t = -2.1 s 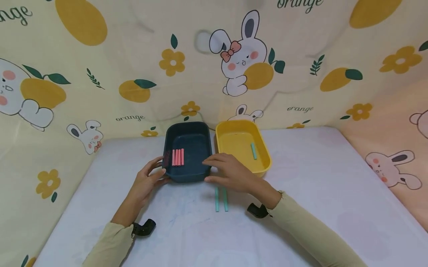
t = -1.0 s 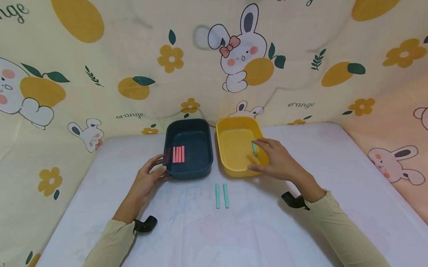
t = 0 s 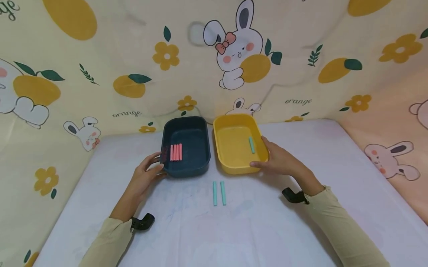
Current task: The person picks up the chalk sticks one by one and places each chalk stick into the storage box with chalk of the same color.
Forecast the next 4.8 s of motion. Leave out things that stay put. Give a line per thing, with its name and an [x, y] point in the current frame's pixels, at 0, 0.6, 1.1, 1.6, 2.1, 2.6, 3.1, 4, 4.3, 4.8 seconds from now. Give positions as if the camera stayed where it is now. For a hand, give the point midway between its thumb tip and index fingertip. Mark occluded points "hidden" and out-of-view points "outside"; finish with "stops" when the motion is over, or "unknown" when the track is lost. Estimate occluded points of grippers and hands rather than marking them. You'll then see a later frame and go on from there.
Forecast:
teal chalk stick: [215, 194] [215, 194] [215, 194] [215, 194] [215, 193] [215, 193] [217, 188] [217, 172] [219, 166] [222, 159]
left hand: [166, 158] [176, 154] [211, 181] [220, 191] [220, 192] [219, 193] [222, 188] [221, 173] [223, 166] [226, 159]

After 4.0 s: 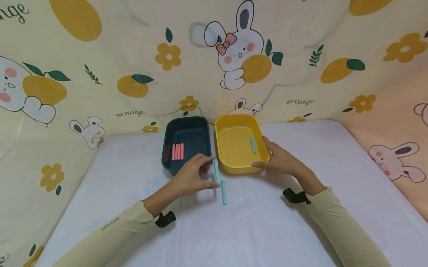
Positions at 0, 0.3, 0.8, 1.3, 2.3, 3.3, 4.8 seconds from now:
teal chalk stick: [217, 171] [219, 165] [222, 158] [228, 154] [235, 149] [245, 142] [250, 145]
left hand: [222, 172] [224, 165] [227, 158] [232, 154] [239, 149] [250, 144] [254, 146]

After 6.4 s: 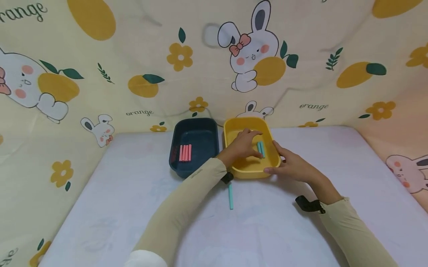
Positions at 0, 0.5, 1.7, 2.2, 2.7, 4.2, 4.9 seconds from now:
teal chalk stick: [231, 197] [231, 197] [231, 197] [231, 196] [230, 197] [227, 178] [231, 174]
left hand: [267, 145] [268, 153] [237, 195] [235, 197] [235, 196] [232, 180] [236, 174]

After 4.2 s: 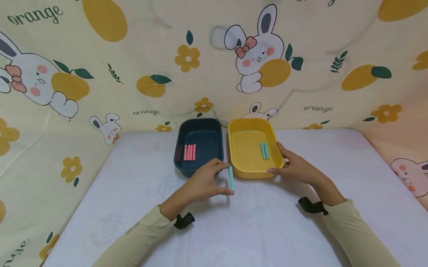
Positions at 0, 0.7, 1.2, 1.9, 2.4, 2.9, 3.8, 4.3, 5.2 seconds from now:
teal chalk stick: [231, 178] [235, 174] [243, 168] [246, 157] [245, 152] [244, 148] [249, 147] [253, 149] [260, 150]
left hand: [236, 180] [240, 174] [247, 169] [249, 158] [249, 152] [248, 149] [254, 148] [258, 150] [265, 151]

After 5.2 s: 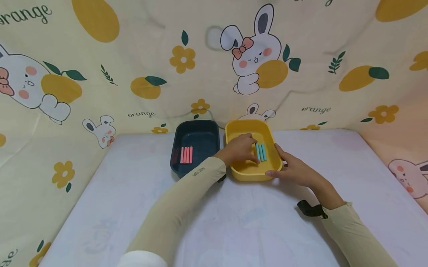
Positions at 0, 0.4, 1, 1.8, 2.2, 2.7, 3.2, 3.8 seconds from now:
left hand: [262, 153] [263, 154] [262, 154] [263, 151] [268, 149] [257, 145] [232, 150] [191, 152]

